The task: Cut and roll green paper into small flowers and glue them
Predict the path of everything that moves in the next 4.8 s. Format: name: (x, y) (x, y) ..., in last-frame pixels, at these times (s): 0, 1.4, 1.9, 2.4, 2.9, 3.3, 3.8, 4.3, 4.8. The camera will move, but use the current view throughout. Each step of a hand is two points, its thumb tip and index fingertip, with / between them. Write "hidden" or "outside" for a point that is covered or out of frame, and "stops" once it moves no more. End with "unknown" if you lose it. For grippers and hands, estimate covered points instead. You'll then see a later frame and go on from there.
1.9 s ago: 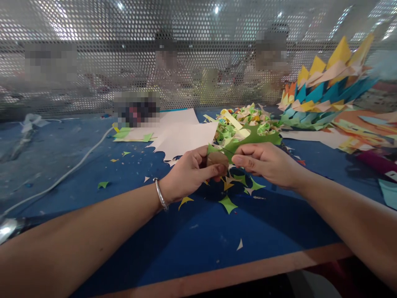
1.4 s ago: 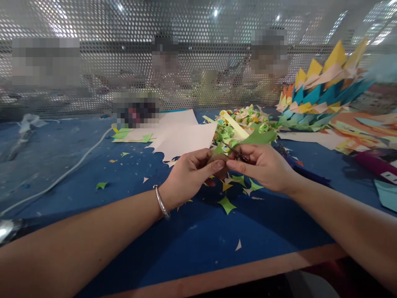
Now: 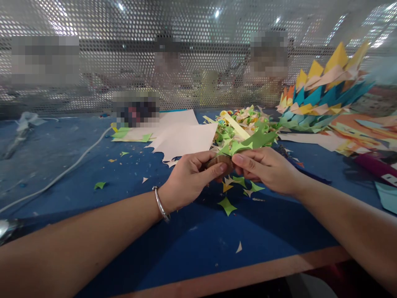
green paper sheet with scalloped edges: (253, 141) (250, 148) (250, 149) (251, 150) (253, 148) (257, 147) (255, 147) (255, 146) (252, 142)
left hand: (230, 167)/(226, 176) (230, 166)/(226, 175) (229, 167)/(229, 173) (229, 169)/(227, 173) (227, 172)/(224, 174) (229, 172)/(220, 179) (230, 173)/(215, 181) (231, 174)/(210, 180) (229, 176)/(215, 181)
right hand: (233, 157)/(242, 177) (233, 158)/(245, 177) (231, 162)/(250, 176) (231, 161)/(250, 174) (232, 160)/(252, 175) (232, 160)/(252, 175) (230, 162)/(250, 176) (229, 164)/(247, 178) (228, 164)/(246, 177)

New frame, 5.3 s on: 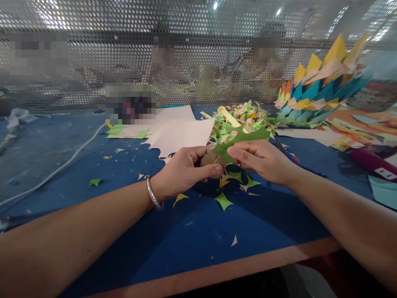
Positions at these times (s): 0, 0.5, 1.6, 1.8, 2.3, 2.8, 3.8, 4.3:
green paper sheet with scalloped edges: (243, 139) (229, 141) (222, 149) (222, 149) (222, 149) (222, 149) (215, 108) (231, 115)
large brown cardboard disc: (213, 162) (215, 188) (174, 197) stops
green paper circle: hidden (205, 186) (191, 189) stops
small brown cardboard disc: hidden hidden (193, 172) (194, 172) (219, 162) (226, 150) (240, 129) (246, 126)
small dark thread snips: hidden (235, 139) (232, 146) (233, 143) (229, 153) (239, 142) (258, 121) (263, 116)
left hand: (226, 170)/(219, 170) (227, 199)/(218, 180) (183, 174)/(182, 171) (193, 175)/(192, 167) (216, 165)/(213, 160) (220, 141)/(218, 134) (205, 113)/(199, 118) (234, 133)/(229, 129)
right hand: (226, 152)/(242, 167) (231, 142)/(248, 157) (224, 151)/(246, 161) (228, 147)/(245, 159) (219, 164)/(230, 166) unknown

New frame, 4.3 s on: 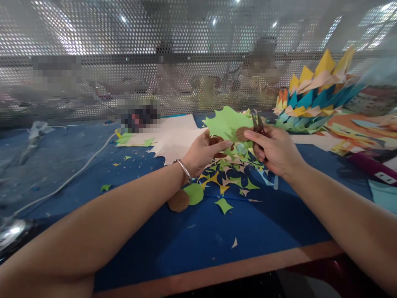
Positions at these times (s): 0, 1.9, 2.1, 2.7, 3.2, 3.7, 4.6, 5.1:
green paper sheet with scalloped edges: (228, 125) (228, 147) (228, 145) (224, 140) stops
small brown cardboard disc: (243, 134) (240, 151) (242, 149) (248, 144) (247, 138) (246, 131) (218, 151) (220, 149)
small dark thread snips: (259, 125) (251, 144) (253, 142) (256, 139) (260, 133) (262, 127) (231, 145) (233, 144)
pale pink paper sheet with scalloped edge: (177, 143) (183, 140) (188, 135) (210, 109) (205, 119) (199, 113) (201, 121) (203, 121)
left hand: (232, 141)/(228, 137) (173, 144)/(166, 139) unknown
right hand: (242, 132)/(247, 137) (236, 148)/(247, 153) (237, 147)/(247, 151) (243, 143)/(248, 149) (245, 135)/(253, 143) (247, 130)/(250, 140) (217, 152)/(230, 157) (220, 152)/(233, 154)

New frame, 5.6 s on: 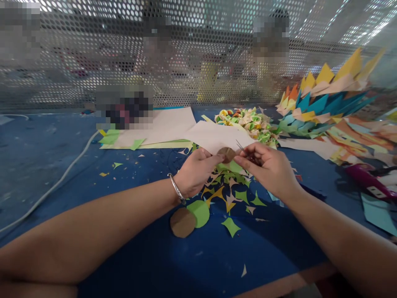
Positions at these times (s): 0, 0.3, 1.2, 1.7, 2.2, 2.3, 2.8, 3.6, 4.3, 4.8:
small dark thread snips: (247, 153) (242, 159) (239, 163) stops
pale pink paper sheet with scalloped edge: (215, 137) (214, 136) (210, 141) (211, 140) (212, 139) (211, 140) (217, 138) (218, 138) (225, 141) (226, 140)
right hand: (233, 160)/(241, 160) (239, 157)/(241, 172) (235, 153)/(234, 173) (233, 155)/(234, 173) (234, 154)/(235, 174) (234, 153)/(235, 174) (233, 154)/(236, 175) (238, 156)/(238, 179) stops

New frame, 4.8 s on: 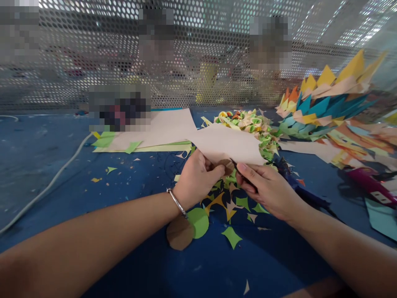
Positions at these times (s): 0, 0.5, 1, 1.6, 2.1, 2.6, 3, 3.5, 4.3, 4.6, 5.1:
small dark thread snips: (239, 169) (239, 168) (239, 168) (239, 170) (239, 170) (242, 169) (249, 166) (242, 166) (240, 169) stops
pale pink paper sheet with scalloped edge: (227, 144) (229, 145) (228, 145) (230, 147) (232, 146) (229, 146) (233, 142) (230, 132) (269, 118) (292, 121) (298, 127)
left hand: (230, 167)/(226, 156) (233, 167)/(220, 146) (231, 171)/(222, 148) (232, 171)/(222, 148) (233, 174)/(223, 149) (233, 171)/(221, 146) (235, 174)/(224, 155) (230, 162)/(217, 154) (238, 174)/(224, 154) stops
right hand: (235, 164)/(239, 185) (237, 163)/(241, 186) (236, 164)/(241, 187) (237, 166)/(244, 187) (237, 169)/(245, 188) (236, 176)/(245, 189) (233, 175)/(238, 180) (243, 166)/(242, 183) (241, 168)/(246, 189) (240, 169)/(246, 188) (240, 171)/(247, 188)

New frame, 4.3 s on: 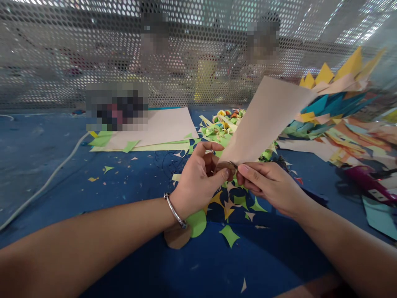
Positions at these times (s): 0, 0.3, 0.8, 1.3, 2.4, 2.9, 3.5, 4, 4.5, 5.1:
small dark thread snips: (238, 167) (237, 167) (237, 168) (237, 168) hidden hidden (238, 171) (264, 138) (248, 164) (240, 163)
pale pink paper sheet with scalloped edge: (265, 116) (289, 119) (295, 125) (293, 144) (307, 173) (310, 183) (319, 182) (337, 157) (332, 204) (332, 204)
left hand: (235, 172)/(221, 152) (235, 172)/(221, 151) (234, 172)/(221, 150) (237, 173)/(222, 151) (233, 180)/(226, 150) (230, 180)/(227, 149) (228, 183)/(229, 149) (234, 175)/(224, 153) (239, 178)/(227, 160) (235, 162)/(228, 169)
right hand: (239, 166)/(243, 188) (238, 167)/(243, 187) (237, 170)/(245, 187) (238, 169)/(246, 187) (238, 170)/(239, 179) unknown

